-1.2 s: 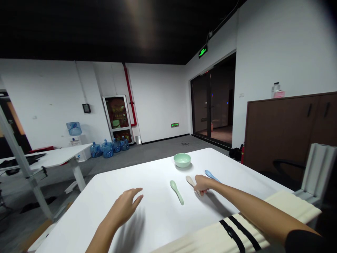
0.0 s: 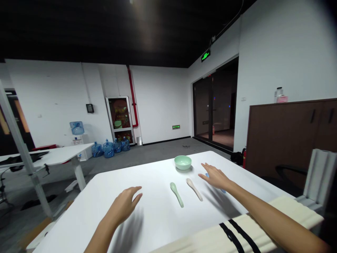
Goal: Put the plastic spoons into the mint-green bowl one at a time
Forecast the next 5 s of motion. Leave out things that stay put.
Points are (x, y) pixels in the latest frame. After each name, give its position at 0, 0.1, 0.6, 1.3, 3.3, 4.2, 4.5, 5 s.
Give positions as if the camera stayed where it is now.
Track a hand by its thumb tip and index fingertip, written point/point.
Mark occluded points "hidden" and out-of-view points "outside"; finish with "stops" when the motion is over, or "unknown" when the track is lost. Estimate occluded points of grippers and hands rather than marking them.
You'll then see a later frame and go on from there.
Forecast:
beige plastic spoon: (194, 188) (194, 188) (194, 188) (192, 187) hidden (184, 165) stops
right hand: (200, 175)/(201, 163) (200, 175)/(201, 164) (199, 174)/(200, 167) (195, 194)/(201, 193) (183, 160)/(187, 162) (194, 179)/(196, 170) (192, 173)/(195, 169) (184, 161)/(186, 161)

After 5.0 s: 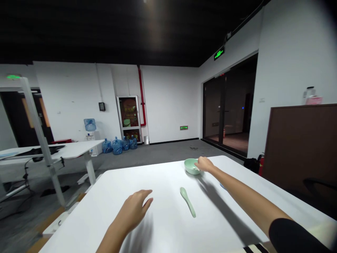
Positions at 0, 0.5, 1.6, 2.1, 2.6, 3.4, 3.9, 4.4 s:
beige plastic spoon: (195, 168) hidden (229, 179) (235, 186) stops
blue plastic spoon: (222, 186) (222, 186) (222, 186) (222, 186) (222, 186) (222, 186) (222, 186) (234, 192)
right hand: (196, 165)/(199, 166) (194, 169)/(195, 166) (233, 184)/(236, 186) (241, 191)/(241, 188) unknown

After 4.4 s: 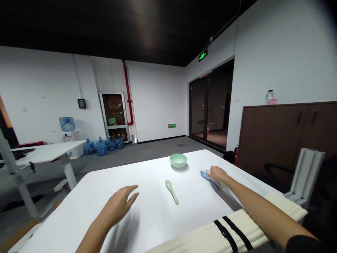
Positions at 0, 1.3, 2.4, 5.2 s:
beige plastic spoon: (209, 173) (209, 173) hidden (181, 158)
blue plastic spoon: (209, 179) (190, 183) (193, 185) (193, 185)
right hand: (208, 174)/(212, 175) (193, 187)/(195, 183) (189, 173)/(194, 173) (185, 160)/(186, 159)

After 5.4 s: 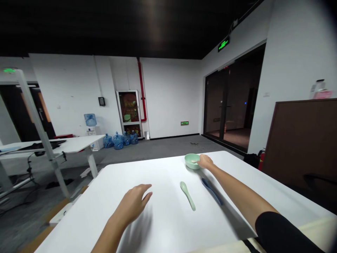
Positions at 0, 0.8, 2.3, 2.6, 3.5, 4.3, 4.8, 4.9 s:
beige plastic spoon: (196, 161) (199, 164) (199, 164) hidden hidden (197, 194) stops
right hand: (197, 162)/(200, 160) (205, 160)/(208, 158) (202, 162)/(205, 162) (198, 161)/(201, 161) unknown

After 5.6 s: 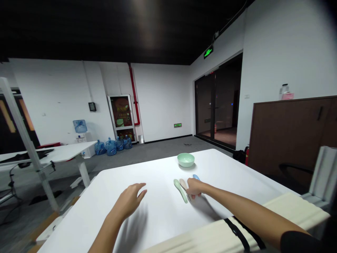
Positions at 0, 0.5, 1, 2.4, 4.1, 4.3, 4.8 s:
mint-green plastic spoon: (180, 190) (180, 190) (178, 188) (216, 174) (220, 180) stops
right hand: (190, 195)/(191, 196) (188, 190)/(190, 191) (182, 196)/(182, 189) (226, 182)/(222, 179) (205, 165)/(208, 163) (196, 168)/(197, 161) (197, 178)/(197, 169)

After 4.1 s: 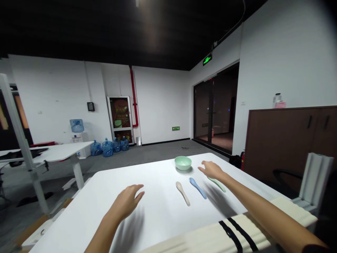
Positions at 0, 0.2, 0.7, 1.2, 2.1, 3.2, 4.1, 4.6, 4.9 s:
beige plastic spoon: (182, 193) (182, 193) (182, 193) (182, 193) hidden hidden (186, 165) stops
right hand: (202, 168)/(205, 167) (193, 171)/(194, 164) (193, 181)/(194, 172) (194, 182)/(194, 175) unknown

